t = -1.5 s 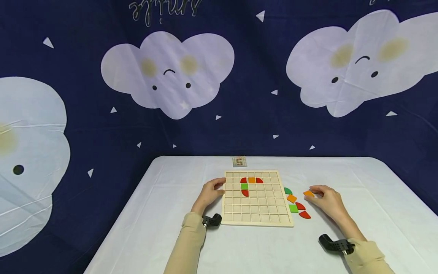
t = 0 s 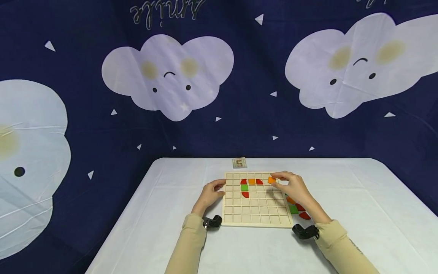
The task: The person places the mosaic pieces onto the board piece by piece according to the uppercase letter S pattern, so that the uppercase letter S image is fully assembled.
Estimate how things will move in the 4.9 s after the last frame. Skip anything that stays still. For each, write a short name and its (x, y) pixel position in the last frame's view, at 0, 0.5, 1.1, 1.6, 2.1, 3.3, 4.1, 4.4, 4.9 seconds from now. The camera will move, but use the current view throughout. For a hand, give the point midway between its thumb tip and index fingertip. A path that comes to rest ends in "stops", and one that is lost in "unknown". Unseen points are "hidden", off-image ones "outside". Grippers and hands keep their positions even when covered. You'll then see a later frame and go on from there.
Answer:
orange square tile: (272, 180) (257, 184) (253, 191) stops
right hand: (273, 180) (257, 183) (253, 190) (253, 193) (252, 193) (291, 185) (287, 189) stops

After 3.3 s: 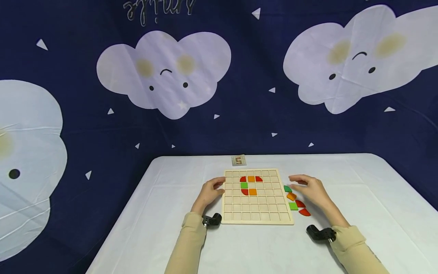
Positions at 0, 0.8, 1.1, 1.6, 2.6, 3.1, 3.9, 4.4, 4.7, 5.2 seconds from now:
teal quarter-circle tile: (287, 189) (286, 188) (286, 187) (286, 187) (286, 178) (273, 178) (260, 186) (260, 190) stops
right hand: (291, 182) (286, 186) (286, 187) (287, 186) (286, 177) (272, 177) (259, 186) (258, 190) (258, 190) (260, 186)

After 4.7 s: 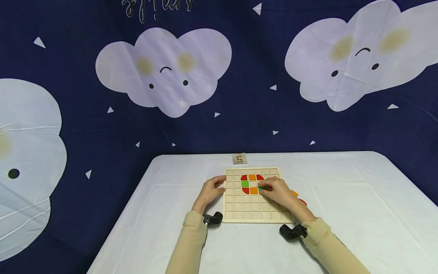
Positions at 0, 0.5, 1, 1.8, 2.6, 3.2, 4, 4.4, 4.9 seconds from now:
green square tile: (294, 205) (294, 205) (294, 205) (294, 205) (294, 204) (295, 197) (270, 185) (264, 191) (263, 196)
right hand: (259, 189) (261, 185) (283, 184) (293, 201) (294, 203) (295, 197) (270, 185) (265, 190) (263, 195)

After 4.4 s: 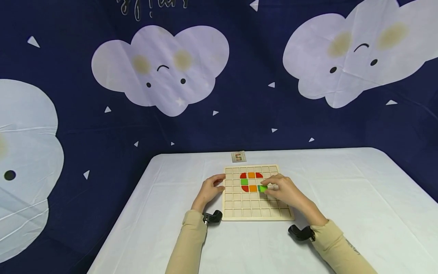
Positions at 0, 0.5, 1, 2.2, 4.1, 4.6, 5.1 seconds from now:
right hand: (264, 188) (262, 193) (262, 194) (293, 179) (299, 196) stops

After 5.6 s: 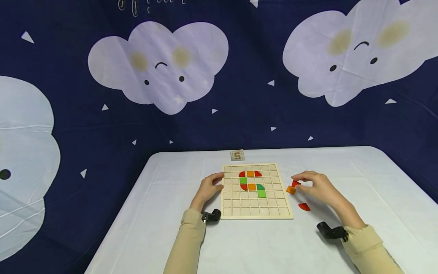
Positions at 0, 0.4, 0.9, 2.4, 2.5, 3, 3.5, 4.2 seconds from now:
red quarter-circle tile: (296, 183) (283, 184) (271, 189) (262, 202) stops
right hand: (295, 184) (283, 184) (270, 188) (260, 200) (261, 198) (282, 181) (294, 181) (294, 188)

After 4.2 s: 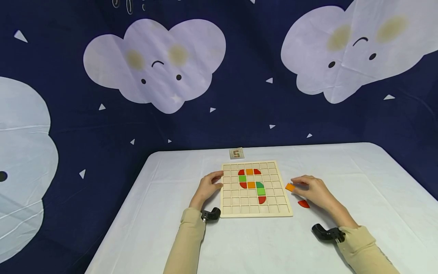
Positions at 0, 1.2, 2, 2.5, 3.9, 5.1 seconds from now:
orange square tile: (290, 187) (289, 180) (266, 187) (255, 194) (253, 201) (254, 200)
right hand: (293, 186) (293, 179) (269, 186) (257, 194) (254, 201) (293, 190)

